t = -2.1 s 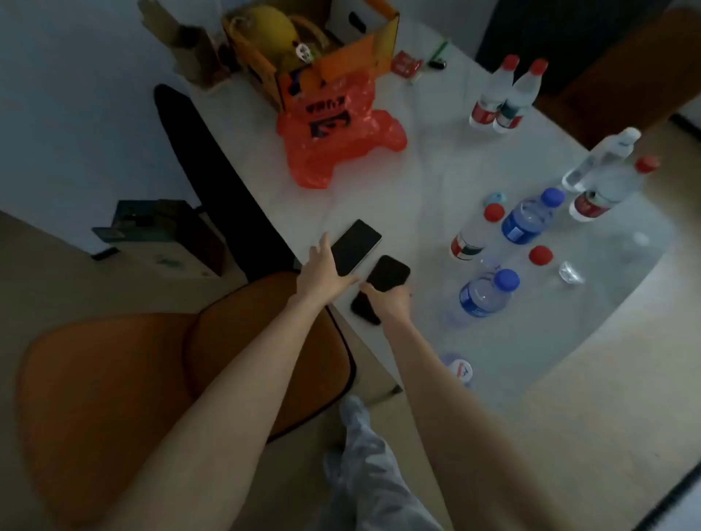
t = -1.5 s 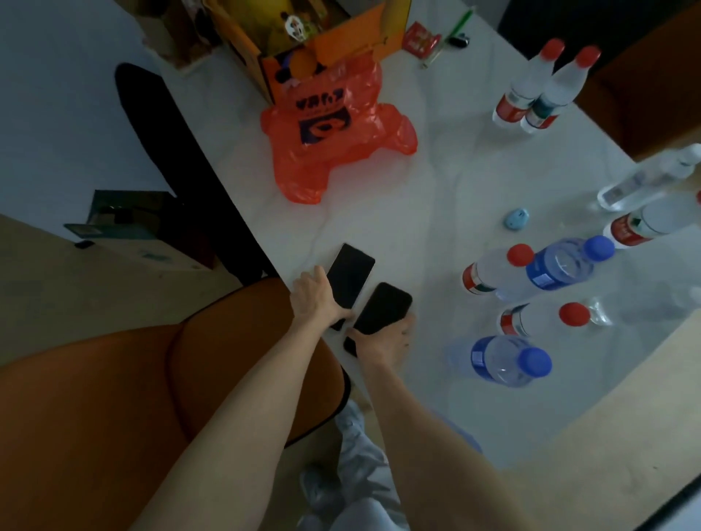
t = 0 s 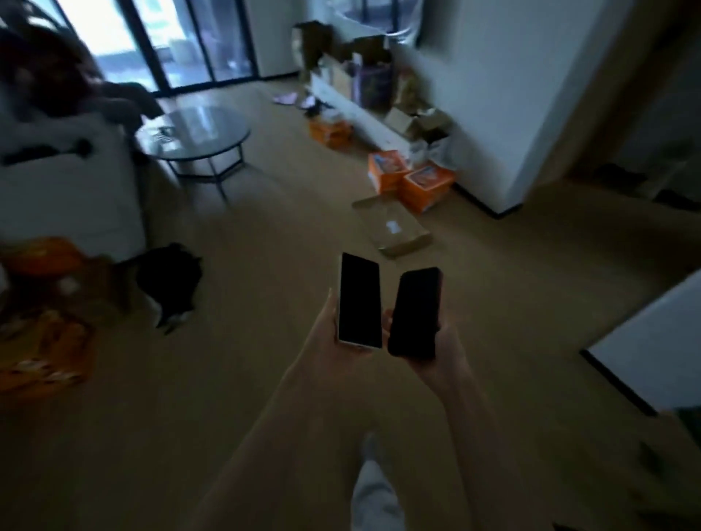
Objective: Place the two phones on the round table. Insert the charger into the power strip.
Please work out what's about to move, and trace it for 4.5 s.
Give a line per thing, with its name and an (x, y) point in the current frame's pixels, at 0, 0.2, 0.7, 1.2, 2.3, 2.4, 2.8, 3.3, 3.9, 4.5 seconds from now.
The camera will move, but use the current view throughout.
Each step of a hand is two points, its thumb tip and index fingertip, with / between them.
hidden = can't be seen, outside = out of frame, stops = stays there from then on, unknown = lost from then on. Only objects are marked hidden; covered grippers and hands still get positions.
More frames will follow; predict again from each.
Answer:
black phone with silver edge: (359, 301) (283, 246) (212, 165) (209, 106) (199, 143) (200, 148) (205, 150) stops
black phone with red edge: (416, 313) (327, 224) (233, 129) (220, 74) (203, 120) (205, 126) (210, 129) (211, 128) (198, 119) (194, 123)
left hand: (348, 292)/(380, 317) (268, 237)/(299, 245) (201, 155)/(223, 159) (201, 91)/(219, 101) (190, 136)/(198, 140) (192, 141)/(200, 145) (198, 144)/(200, 148) (199, 141)/(199, 145) (196, 137)/(194, 143) (177, 138)/(173, 135)
right hand: (428, 298)/(400, 309) (348, 230)/(320, 243) (249, 144)/(241, 154) (236, 96)/(221, 100) (212, 128)/(206, 135) (214, 133)/(209, 141) (222, 137)/(216, 141) (222, 133)/(223, 141) (206, 128)/(209, 131) (172, 127)/(170, 122)

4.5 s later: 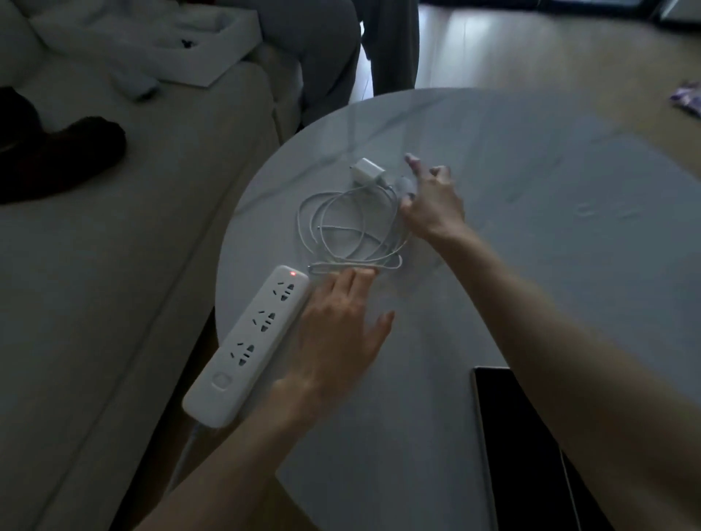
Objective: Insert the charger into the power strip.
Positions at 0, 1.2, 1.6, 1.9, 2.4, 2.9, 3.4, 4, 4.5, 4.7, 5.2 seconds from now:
small white charger with cable: (406, 186) (602, 122) (394, 227) (383, 228) (307, 242) (318, 277) (289, 276) (283, 284) (281, 299) stops
left hand: (389, 309)/(376, 276) (366, 165)/(348, 178) (329, 278)/(362, 239) (391, 236)/(381, 253) (306, 243)/(320, 236) (286, 277)/(298, 262) (288, 313)/(286, 278) (289, 329)/(280, 279) (298, 295)/(286, 269) (297, 294)/(287, 272) (299, 290)/(284, 265)
right hand: (404, 192)/(407, 161) (592, 123)/(580, 122) (393, 259)/(393, 222) (383, 255)/(372, 216) (311, 234)/(309, 234) (305, 263)/(314, 278) (267, 276)/(299, 284) (267, 286)/(293, 278) (357, 223)/(358, 246) (375, 197)/(389, 219) (383, 164)/(388, 178)

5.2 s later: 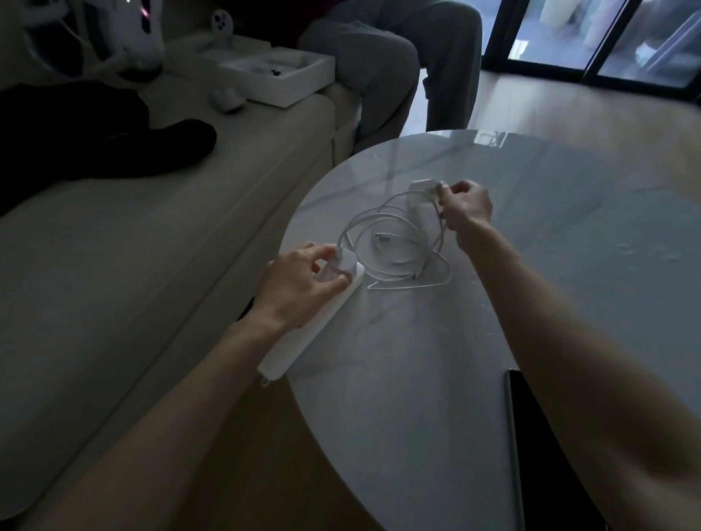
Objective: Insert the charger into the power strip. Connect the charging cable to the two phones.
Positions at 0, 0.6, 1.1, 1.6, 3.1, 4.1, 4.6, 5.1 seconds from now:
larger white charger with cable: (424, 192) (333, 249) (328, 272) (325, 266) (314, 278) (320, 282) (333, 286) (332, 288)
left hand: (356, 269)/(343, 250) (324, 285)/(320, 263) (340, 290)/(331, 272) (327, 277)/(321, 274) (333, 284)/(302, 292) (499, 317)/(491, 319) (523, 367)/(515, 357) (611, 424)/(546, 377)
right hand: (438, 181)/(440, 194) (363, 217)/(371, 219) (340, 250)/(342, 247) (324, 239)/(326, 237) (468, 151)/(455, 165) (475, 380)/(476, 369) (534, 453)/(502, 458) outside

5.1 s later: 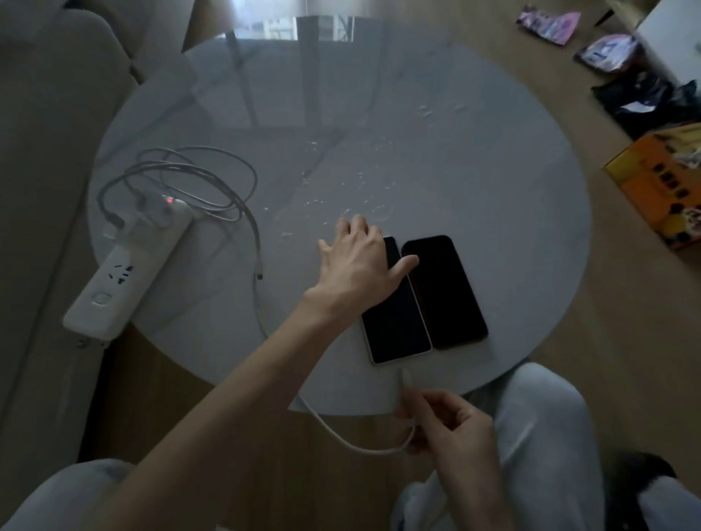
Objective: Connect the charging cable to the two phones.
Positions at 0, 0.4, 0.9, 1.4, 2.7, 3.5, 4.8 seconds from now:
small white charger with cable: (157, 211) (157, 211) (157, 211) (157, 211) (150, 211) (158, 211) (173, 212)
left hand: (414, 255)/(374, 240) (413, 259)/(383, 232) (413, 247)/(379, 232) (377, 246)/(354, 227) (257, 239)/(263, 245) (357, 320)/(340, 353) (459, 250)/(438, 241)
right hand: (406, 393)/(401, 405) (405, 381)/(404, 392) (406, 367)/(413, 382) (390, 356)/(411, 357) (339, 322)/(340, 331) (487, 281)/(468, 265) (468, 371)/(478, 381)

